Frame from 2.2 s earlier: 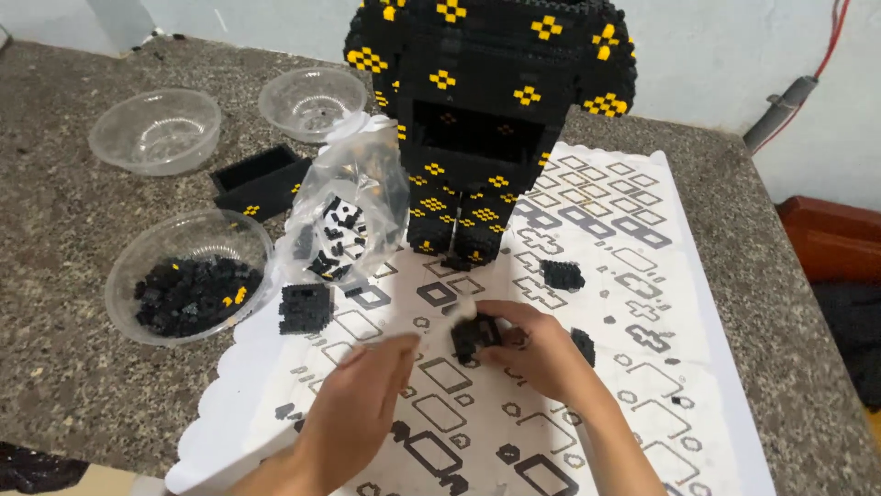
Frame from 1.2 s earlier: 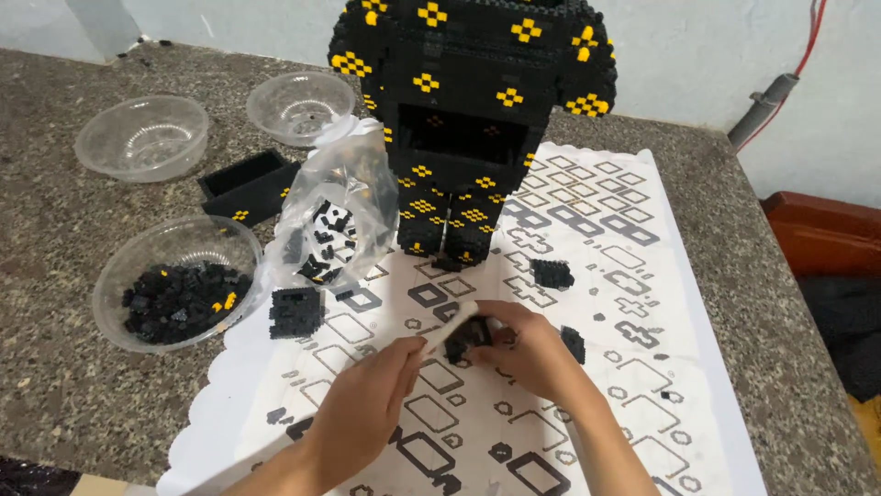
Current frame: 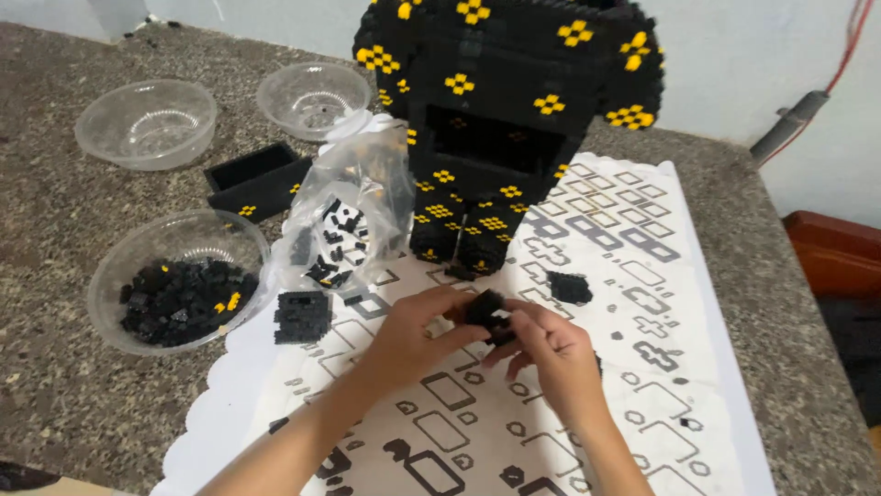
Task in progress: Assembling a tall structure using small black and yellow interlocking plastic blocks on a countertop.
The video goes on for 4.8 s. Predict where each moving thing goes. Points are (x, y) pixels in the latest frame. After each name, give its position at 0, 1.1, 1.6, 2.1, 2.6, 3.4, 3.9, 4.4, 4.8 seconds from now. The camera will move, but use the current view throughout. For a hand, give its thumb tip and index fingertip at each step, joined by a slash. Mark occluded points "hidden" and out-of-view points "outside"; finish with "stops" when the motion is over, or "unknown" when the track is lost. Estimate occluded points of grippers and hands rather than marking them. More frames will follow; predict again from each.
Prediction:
hollow black block assembly: (490, 317) (490, 323) (484, 329) (484, 328) (488, 327) (485, 325) (491, 309) (474, 313) (459, 330)
left hand: (485, 333)/(484, 306) (460, 303)/(487, 302) (469, 319)/(483, 296) (476, 333)/(480, 313) (478, 331)/(485, 312) (466, 327)/(473, 310) (486, 344)/(476, 285) (458, 322)/(482, 279) (442, 323)/(464, 294)
right hand: (516, 315)/(496, 305) (517, 315)/(503, 300) (508, 323)/(493, 295) (485, 341)/(486, 310) (490, 336)/(496, 317) (485, 338)/(493, 318) (503, 330)/(503, 336) (526, 312)/(514, 291) (492, 340)/(485, 326)

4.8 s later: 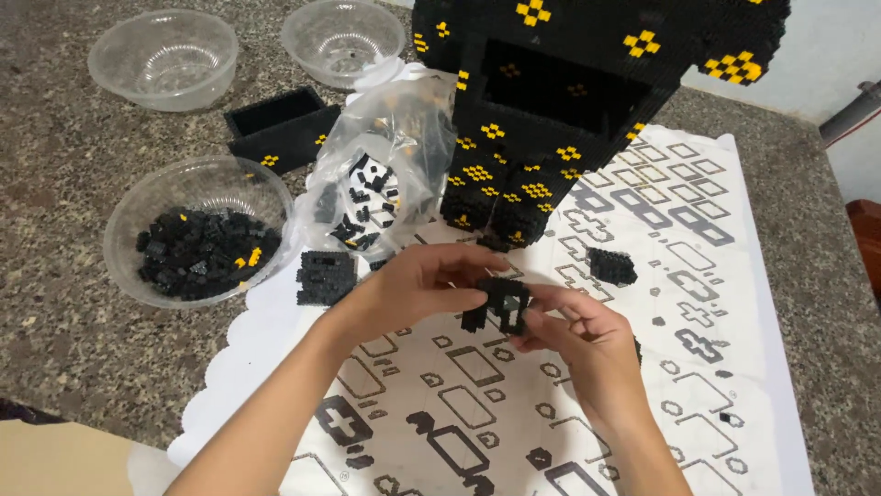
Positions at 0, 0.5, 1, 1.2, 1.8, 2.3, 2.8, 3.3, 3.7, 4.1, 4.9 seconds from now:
hollow black block assembly: (498, 304) (499, 305) (508, 302) (506, 297) (478, 242) (462, 222) (462, 242) (489, 272) (498, 276) stops
small flat black block plate: (637, 351) (637, 351) (637, 351) (637, 351) (637, 351) (637, 351) (587, 318) (576, 312) (571, 316) (562, 321) (530, 339)
left hand: (483, 295)/(507, 265) (488, 289)/(502, 277) (494, 301)/(510, 265) (494, 331)/(519, 259) (465, 274)/(472, 219) (460, 251)/(451, 199) (453, 265)/(462, 218) (485, 297)/(491, 235) (487, 318)/(500, 248) (489, 325)/(502, 248) (491, 326)/(487, 253)
right hand: (532, 317)/(525, 302) (531, 312)/(523, 292) (538, 309)/(530, 286) (543, 305)/(536, 283) (606, 276)/(586, 272) (644, 338)/(640, 304) (576, 334)/(575, 298) (586, 334)/(580, 288) (573, 337)/(579, 289) (569, 338)/(574, 294) (524, 325)/(527, 301)

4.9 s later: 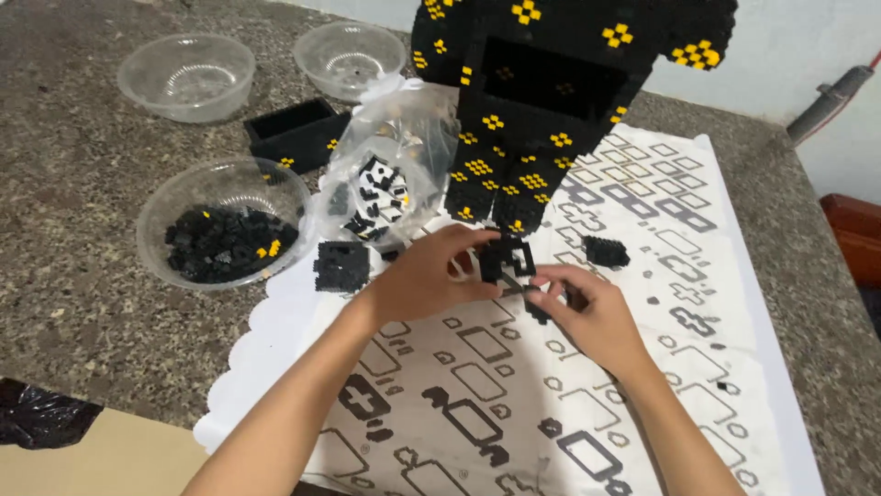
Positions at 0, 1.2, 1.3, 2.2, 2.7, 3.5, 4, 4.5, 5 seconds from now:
hollow black block assembly: (505, 260) (516, 249) (516, 252) (515, 281) (508, 290) (502, 293) stops
small flat black block plate: (537, 303) (560, 279) (562, 278) (565, 282) (588, 271) (597, 266) stops
left hand: (501, 293)/(493, 233) (502, 275)/(509, 220) (504, 282)/(510, 224) (504, 308)/(515, 256) (505, 321)/(509, 266) (367, 213)/(387, 195) (363, 218)/(383, 207) (397, 235)/(406, 229) (383, 232)/(395, 226)
right hand: (529, 300)/(531, 278) (549, 314)/(559, 244) (552, 310)/(561, 239) (549, 300)/(561, 245) (576, 284)/(592, 251) (587, 272)/(589, 252) (576, 273)/(580, 257) stops

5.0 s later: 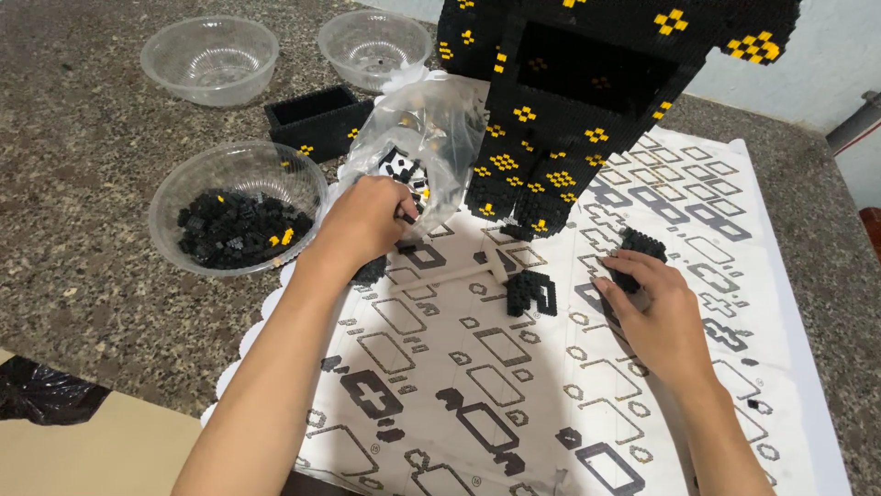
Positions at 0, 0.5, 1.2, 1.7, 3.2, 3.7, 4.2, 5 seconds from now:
tiny black brick: hidden hidden hidden hidden (541, 288) (543, 284) (535, 264) (507, 200)
tiny black brick: hidden hidden hidden hidden hidden hidden (553, 278) (574, 274)
left hand: (399, 225)/(413, 219) (421, 209)/(428, 206) (418, 209)/(422, 210) (407, 181)/(413, 180) (528, 284)/(555, 286) (536, 288)/(555, 285) (521, 260)/(544, 262) (495, 210)/(510, 196)
right hand: (599, 278)/(605, 261) (599, 280)/(604, 261) (597, 280)/(601, 262) (596, 280)/(602, 261) (549, 301)/(542, 281) (552, 300)/(544, 280) (560, 294)/(555, 274) (575, 288)/(567, 274)

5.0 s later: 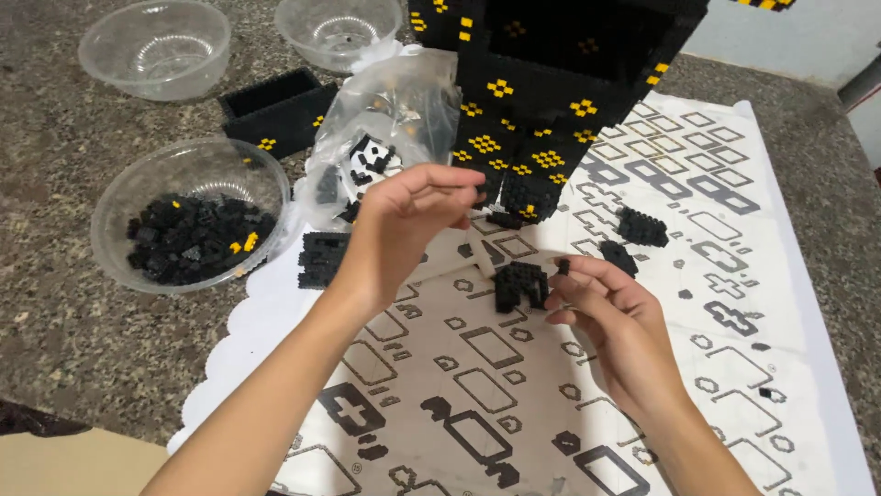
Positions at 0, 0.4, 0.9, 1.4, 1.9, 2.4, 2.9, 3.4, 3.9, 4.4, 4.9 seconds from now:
tiny black brick: (480, 192) (493, 207) (520, 241) (547, 273) stops
tiny black brick: (563, 266) (562, 266) (548, 273) (551, 277) stops
left hand: (467, 204)/(483, 186) (486, 219)/(496, 199) (519, 255)/(529, 240) (540, 278)/(550, 264) stops
right hand: (564, 283)/(556, 266) (563, 282)/(549, 256) (552, 287)/(542, 264) (549, 292)/(546, 269) (554, 292)/(548, 269) (552, 291)/(546, 269) (549, 293)/(544, 271) (547, 303)/(545, 267) stops

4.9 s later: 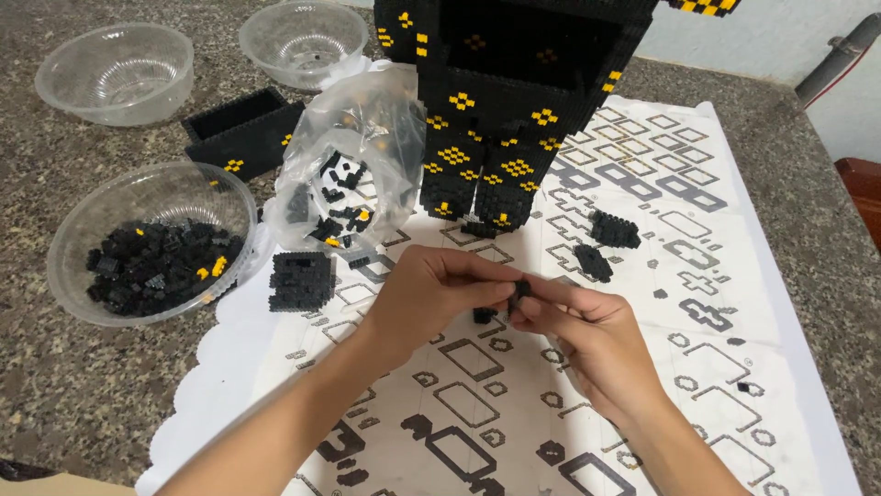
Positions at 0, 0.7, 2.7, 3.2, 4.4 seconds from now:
left hand: (509, 292)/(519, 271) (509, 293)/(518, 272) (420, 308)/(437, 291) (420, 305)/(446, 288) (423, 244)/(429, 244)
right hand: (528, 313)/(518, 281) (527, 311)/(521, 280) outside outside (547, 305)/(536, 279)

